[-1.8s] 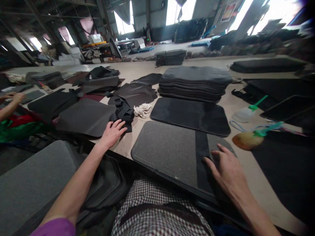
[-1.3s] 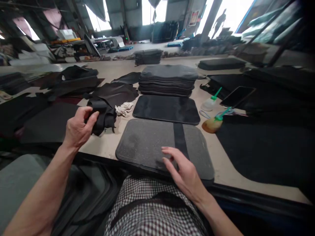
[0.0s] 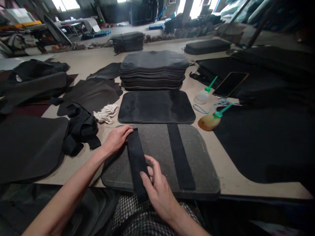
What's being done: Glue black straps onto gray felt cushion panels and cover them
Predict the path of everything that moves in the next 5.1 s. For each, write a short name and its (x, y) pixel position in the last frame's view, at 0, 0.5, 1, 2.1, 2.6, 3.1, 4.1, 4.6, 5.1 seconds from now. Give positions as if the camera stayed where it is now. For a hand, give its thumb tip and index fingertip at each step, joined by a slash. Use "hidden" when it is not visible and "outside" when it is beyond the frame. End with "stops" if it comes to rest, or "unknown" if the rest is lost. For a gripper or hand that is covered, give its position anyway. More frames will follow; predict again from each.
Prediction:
black webbing strap: (137, 164) (134, 156) (129, 157) (128, 158) (135, 163) (164, 180) stops
left hand: (133, 130)/(133, 132) (137, 125)/(135, 126) stops
right hand: (143, 173)/(143, 157) (135, 167)/(135, 164) (133, 171)/(135, 165) (130, 180)/(131, 177) (126, 195)/(130, 181) (159, 192)/(161, 190) (268, 178)/(256, 178) (251, 184)/(249, 177) (277, 195)/(258, 179)

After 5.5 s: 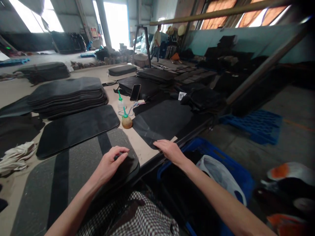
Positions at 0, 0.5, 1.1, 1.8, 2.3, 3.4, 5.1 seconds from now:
black fabric cover sheet: (160, 121) (161, 120) (166, 111) (161, 123) (156, 129) (155, 123) (87, 174)
left hand: (126, 154)/(129, 152) (128, 152)/(130, 151) (142, 136)/(141, 134) (150, 134)/(146, 141) (145, 138)/(144, 140) (124, 134)/(124, 129) (24, 200)/(18, 202)
right hand: (162, 147)/(153, 145) (160, 139)/(158, 136) (171, 120)/(171, 120) (162, 141)/(159, 140) (182, 123)/(186, 120) (206, 104)/(203, 106) (126, 149)/(130, 149)

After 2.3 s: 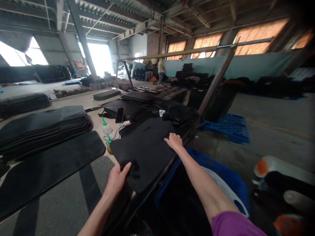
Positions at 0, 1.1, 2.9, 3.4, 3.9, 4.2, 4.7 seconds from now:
black fabric cover sheet: (145, 148) (140, 148) outside outside outside outside outside
left hand: (131, 164)/(132, 165) (106, 165)/(108, 158) outside outside outside outside outside
right hand: (166, 139)/(170, 135) (178, 123)/(177, 124) (112, 180)/(118, 179) (111, 182)/(117, 181) (111, 183)/(120, 178) (110, 184)/(120, 178) (110, 182)/(114, 177)

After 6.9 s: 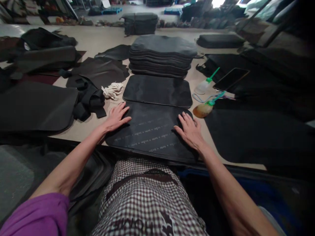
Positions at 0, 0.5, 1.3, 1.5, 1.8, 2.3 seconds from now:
left hand: (131, 120)/(131, 109) (133, 154)/(138, 136) (132, 153)/(137, 138) (131, 152)/(137, 137) (132, 156)/(138, 135) (73, 106)/(65, 101)
right hand: (176, 128)/(179, 117) (179, 161)/(179, 141) (188, 160)/(180, 146) (187, 159)/(180, 145) (175, 160)/(178, 142) unknown

